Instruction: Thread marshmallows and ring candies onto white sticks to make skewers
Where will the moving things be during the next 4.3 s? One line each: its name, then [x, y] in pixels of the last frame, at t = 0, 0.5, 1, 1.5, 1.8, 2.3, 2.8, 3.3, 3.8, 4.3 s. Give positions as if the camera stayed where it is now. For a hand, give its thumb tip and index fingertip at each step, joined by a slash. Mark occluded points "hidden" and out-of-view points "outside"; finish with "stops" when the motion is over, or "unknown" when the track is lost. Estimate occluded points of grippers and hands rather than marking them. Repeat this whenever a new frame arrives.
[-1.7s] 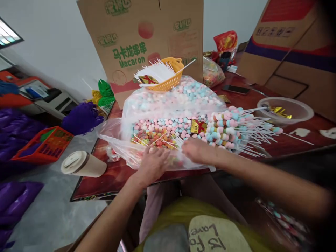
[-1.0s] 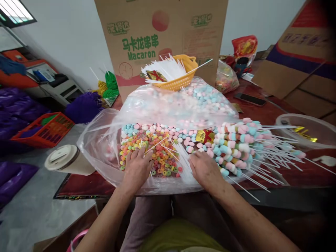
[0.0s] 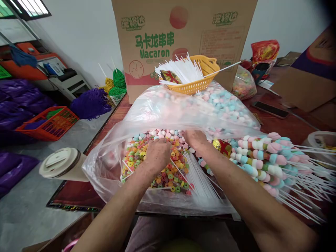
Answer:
white skewer stick: hidden [192, 148] [191, 155] [179, 171] [175, 172] [176, 168] [173, 182] [171, 183] [171, 183] [173, 185]
pink marshmallow: hidden [158, 160] [159, 165] [167, 171] [162, 167] [159, 184] [155, 172] stops
left hand: [170, 150]/[171, 152] [161, 162]/[158, 158] [160, 167]/[160, 161] [168, 179]/[170, 170] [163, 170]/[161, 163] [156, 185]/[159, 175] [156, 177]/[152, 167] [158, 178]/[155, 170] stops
right hand: [184, 135]/[185, 138] [182, 151]/[185, 156] [177, 160]/[178, 162] [168, 172]/[171, 169] [167, 163]/[167, 167] [176, 171]/[182, 180] [190, 193]/[176, 180] [183, 194]/[173, 182] [183, 193]/[174, 181] [185, 195]/[176, 184]

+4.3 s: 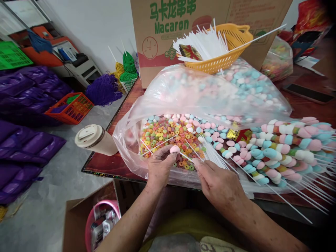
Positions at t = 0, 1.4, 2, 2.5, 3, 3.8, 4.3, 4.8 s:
white skewer stick: [190, 160] [201, 156] [195, 165] [194, 170] [193, 165] [225, 141] [209, 137] [213, 152]
pink marshmallow: [175, 150] [198, 154] [192, 163] [192, 168] [190, 163] [223, 137] [207, 135] [212, 139]
blue and white marshmallow: hidden hidden hidden hidden hidden hidden [185, 145] [196, 150]
yellow ring candy: hidden hidden hidden hidden [186, 160] [219, 135] [216, 135] [212, 135]
left hand: [178, 152]/[174, 147] [179, 154]/[179, 148] [179, 156]/[178, 155] [189, 162]/[187, 165] [181, 155]/[181, 154] [206, 143]/[208, 143] [186, 147]/[181, 144] [196, 153]/[194, 149]
right hand: [202, 169]/[192, 160] [201, 161]/[202, 168] [199, 169]/[198, 175] [196, 172]/[195, 179] [198, 171]/[198, 176] [220, 144]/[219, 148] [212, 141]/[208, 141] [200, 150]/[203, 152]

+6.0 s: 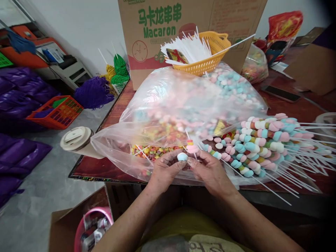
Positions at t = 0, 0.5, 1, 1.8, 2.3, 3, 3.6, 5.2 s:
white skewer stick: [195, 154] [198, 172] [196, 171] [192, 171] [198, 167] [193, 171] [193, 167] [207, 157]
pink marshmallow: [193, 149] [195, 170] [191, 169] [189, 169] [194, 165] [190, 168] [191, 166] [205, 156]
blue and white marshmallow: [182, 157] [175, 154] [179, 157] [184, 164] [188, 157] [183, 160] [183, 158] [197, 150]
yellow ring candy: [191, 145] [190, 166] [187, 165] [190, 163] [191, 162] [186, 165] [187, 163] [201, 154]
red ring candy: [190, 142] [188, 164] [185, 163] hidden hidden hidden hidden hidden
orange ring candy: hidden hidden hidden hidden hidden hidden [179, 156] [192, 148]
left hand: [186, 162]/[183, 151] [179, 158]/[175, 151] [178, 163]/[179, 154] [183, 173]/[186, 161] [173, 148]/[174, 147] [176, 160]/[179, 156] [166, 148]/[169, 149] [179, 119]/[181, 114]
right hand: [193, 161]/[193, 164] [200, 178]/[198, 184] [202, 178]/[196, 175] [195, 174]/[191, 178] [197, 169]/[201, 179] [196, 175]/[195, 182] [194, 170]/[195, 178] [208, 158]/[211, 166]

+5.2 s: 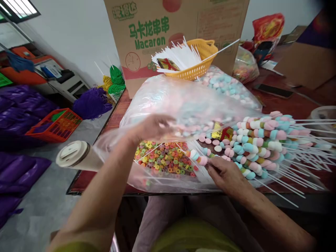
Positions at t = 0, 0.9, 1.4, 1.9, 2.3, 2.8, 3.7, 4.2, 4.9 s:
white skewer stick: [205, 162] [208, 140] [199, 144] [199, 178] [202, 174] [200, 176] [186, 172] [182, 174] [298, 125]
pink marshmallow: [203, 160] [200, 149] [199, 142] [197, 176] [200, 173] [198, 174] [185, 171] [180, 173] [294, 125]
blue and white marshmallow: [194, 155] [196, 141] [197, 131] [187, 167] [190, 166] [188, 166] [178, 164] [174, 167] [283, 119]
pink marshmallow: hidden [192, 143] [186, 150] [171, 151] [177, 156] [174, 155] [174, 157] [170, 160] [273, 113]
yellow ring candy: [199, 158] [198, 146] [198, 138] [193, 172] [196, 170] [193, 171] hidden hidden hidden
orange ring candy: [189, 153] [194, 136] [197, 124] [181, 164] [185, 161] [183, 163] hidden hidden hidden
left hand: [173, 126]/[175, 120] [192, 146]/[194, 148] [188, 153]/[188, 146] [176, 154]/[175, 150] [177, 161]/[178, 154] [176, 159]/[177, 153] [173, 158]/[174, 153] [170, 147]/[172, 159] [218, 156]/[225, 147]
right hand: [206, 162]/[210, 170] [207, 142]/[206, 144] [185, 148]/[187, 149] [202, 179]/[207, 192] [206, 178]/[208, 188] [204, 180]/[205, 190] [188, 176]/[187, 183] [186, 181]/[182, 186] [309, 134]/[302, 137]

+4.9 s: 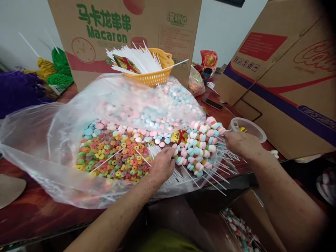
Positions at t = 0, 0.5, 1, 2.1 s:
white skewer stick: hidden [192, 176] [190, 168] [143, 158]
left hand: [174, 160]/[179, 150] [184, 150]/[175, 138] [179, 148]/[175, 141] [150, 157]/[153, 156]
right hand: [228, 137]/[225, 139] [230, 135]/[234, 137] [190, 170]/[192, 176] [156, 178]/[150, 177]

